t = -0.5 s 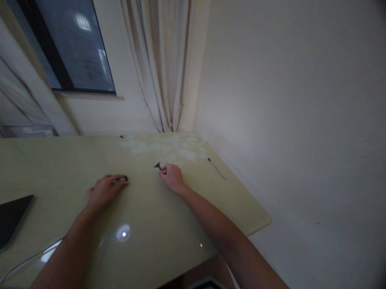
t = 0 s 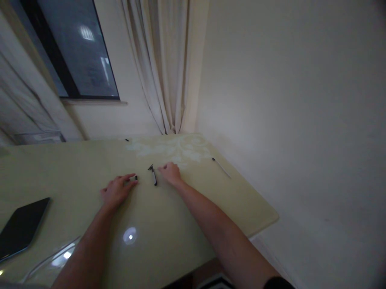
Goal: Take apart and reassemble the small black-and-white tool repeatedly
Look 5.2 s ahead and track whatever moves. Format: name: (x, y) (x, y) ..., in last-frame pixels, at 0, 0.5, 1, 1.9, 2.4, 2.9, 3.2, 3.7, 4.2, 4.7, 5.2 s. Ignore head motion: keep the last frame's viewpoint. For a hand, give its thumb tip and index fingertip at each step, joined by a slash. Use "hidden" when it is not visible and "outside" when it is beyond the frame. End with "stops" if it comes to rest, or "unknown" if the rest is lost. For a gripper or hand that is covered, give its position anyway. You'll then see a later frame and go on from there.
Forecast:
black and silver razor handle: (154, 177) (154, 177) (154, 177) (154, 177) (154, 177) (154, 177) (154, 177) (154, 177) (151, 174) (196, 164) (196, 174)
green razor cartridge: (150, 167) (150, 167) (150, 167) (150, 167) (150, 167) (150, 167) (150, 167) (150, 167) (146, 166) (191, 156) (180, 172)
white toothbrush with dark bristles: (221, 168) (218, 166) (164, 171) (159, 172) (159, 176) (161, 176) (160, 176) (160, 177) (163, 173) stops
left hand: (135, 178)/(133, 175) (158, 179)/(152, 187) (152, 181)/(147, 188) (153, 180)/(147, 189) (153, 181)/(146, 189) (151, 181)/(145, 190) (151, 181)/(144, 190) (152, 181)/(145, 189) (146, 180)/(142, 190) (178, 182)/(177, 190) (175, 184)/(173, 170)
right hand: (161, 168)/(165, 170) (219, 166)/(215, 165) (165, 173)/(165, 171) (156, 176)/(161, 176) (155, 180)/(164, 177) (156, 187)/(162, 184) (156, 186)/(161, 181) (153, 188)/(160, 183) (169, 181)/(168, 183) (179, 170)/(176, 172) (180, 179)/(179, 190)

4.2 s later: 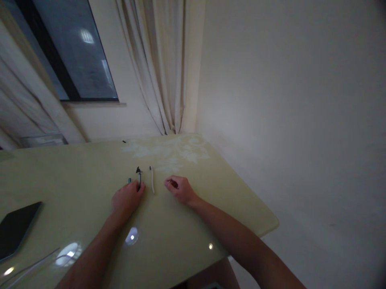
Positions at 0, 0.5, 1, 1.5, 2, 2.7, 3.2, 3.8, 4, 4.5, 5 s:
black and silver razor handle: (140, 178) (181, 169) (179, 182) (179, 185) (194, 164) (210, 160) (200, 165) (193, 167) (177, 175) (175, 181) (174, 186)
green razor cartridge: (130, 181) (130, 181) (130, 181) (130, 181) (130, 181) (130, 181) (130, 181) (151, 178) (166, 183) (164, 185) (165, 189)
green razor cartridge: (138, 169) (183, 158) (170, 175) (167, 183) (175, 178) (191, 167) stops
left hand: (142, 182)/(138, 192) (173, 184)/(172, 192) (168, 187)/(167, 172) (168, 188)/(169, 179) (177, 184)/(175, 176) (188, 176)/(187, 169) unknown
right hand: (164, 184)/(164, 185) (173, 172)/(172, 174) (174, 181)/(173, 193) (172, 182)/(182, 193) (192, 154)/(192, 170) (211, 151)/(206, 164) (192, 168)/(197, 168) (186, 169)/(187, 172) (169, 181)/(169, 185) (165, 189)/(168, 188) (167, 191)/(166, 187)

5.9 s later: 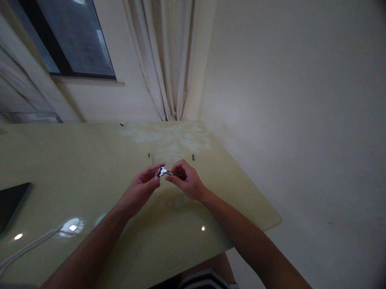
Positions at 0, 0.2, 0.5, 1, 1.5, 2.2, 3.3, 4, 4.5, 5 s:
black and silver razor handle: (171, 173) (170, 174) (170, 174) (172, 176) (174, 167) (205, 155) (205, 160) stops
green razor cartridge: (160, 172) (160, 172) (160, 172) (162, 176) (166, 166) (200, 150) stops
green razor cartridge: (194, 157) (194, 157) (194, 157) (194, 157) (194, 157) (194, 157) (189, 158) (168, 176) (175, 179) (170, 173)
white toothbrush with dark bristles: (151, 161) (151, 161) (151, 161) (151, 161) (151, 161) (152, 166) hidden (178, 166) stops
left hand: (161, 178)/(163, 166) (162, 178)/(162, 167) (163, 179)/(161, 165) (165, 183)/(163, 169) (163, 175)/(161, 160) (150, 174)/(146, 184) (190, 161)/(187, 158) (170, 180)/(165, 172) (175, 183)/(172, 181) (170, 179)/(170, 168)
right hand: (165, 179)/(173, 174) (166, 179)/(174, 174) (166, 178)/(175, 175) (168, 181)/(176, 176) (174, 167)/(181, 167) (201, 154)/(202, 156) unknown

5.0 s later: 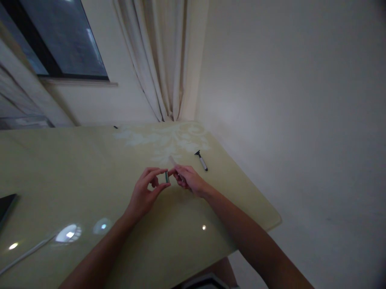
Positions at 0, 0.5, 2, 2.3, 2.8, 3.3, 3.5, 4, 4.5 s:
green razor cartridge: (167, 177) (163, 173) (162, 171) (161, 171) (160, 170) (160, 172) (160, 171) (162, 173) (164, 174)
white toothbrush with dark bristles: (177, 169) (174, 174) (174, 177) (174, 176) (173, 176) (175, 173) (177, 171) (175, 173) (175, 175)
left hand: (168, 182)/(167, 171) (164, 177)/(161, 167) (163, 176)/(161, 167) (162, 176)/(160, 167) (162, 175)/(160, 167) (161, 174)/(160, 166) (162, 175)/(160, 166) (162, 176)/(161, 167) (164, 177)/(163, 168)
right hand: (173, 166)/(169, 177) (172, 169)/(167, 174) (170, 174)/(168, 176) (170, 174)/(167, 175) (171, 174)/(168, 175) stops

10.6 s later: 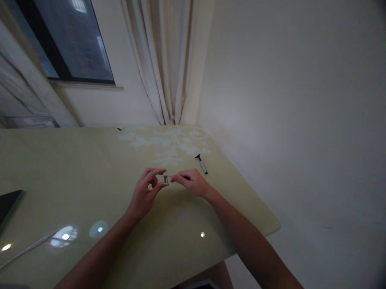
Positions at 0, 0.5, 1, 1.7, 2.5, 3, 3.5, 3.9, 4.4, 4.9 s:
black and silver razor handle: (203, 165) (203, 165) (203, 165) (203, 165) (203, 165) (203, 165) (200, 161) (171, 166) (146, 169) (146, 169)
green razor cartridge: (197, 156) (197, 156) (197, 156) (197, 156) (197, 156) (197, 156) (196, 156) (166, 160) (143, 159) (143, 159)
green razor cartridge: (165, 178) (187, 170) (189, 164) (189, 165) (189, 165) (188, 164) (145, 171) (131, 170) (129, 168) hidden
white toothbrush with dark bristles: (176, 177) (217, 157) (217, 161) (214, 161) (214, 161) (214, 161) (214, 161) (214, 161) (214, 161) (202, 162)
left hand: (166, 179)/(165, 171) (187, 173)/(184, 167) (190, 165)/(186, 162) (190, 167)/(187, 162) (189, 167)/(187, 162) (190, 167)/(187, 162) (147, 173)/(145, 170) (132, 171)/(130, 168) (130, 170)/(129, 167) (142, 168)/(137, 174)
right hand: (175, 174)/(174, 180) (213, 157)/(209, 159) (213, 162)/(212, 160) (211, 163)/(210, 162) (211, 163)/(210, 161) (209, 158)/(208, 157) (200, 164)/(199, 163) (172, 170)/(171, 168) (161, 164)/(164, 160) (203, 166)/(199, 162)

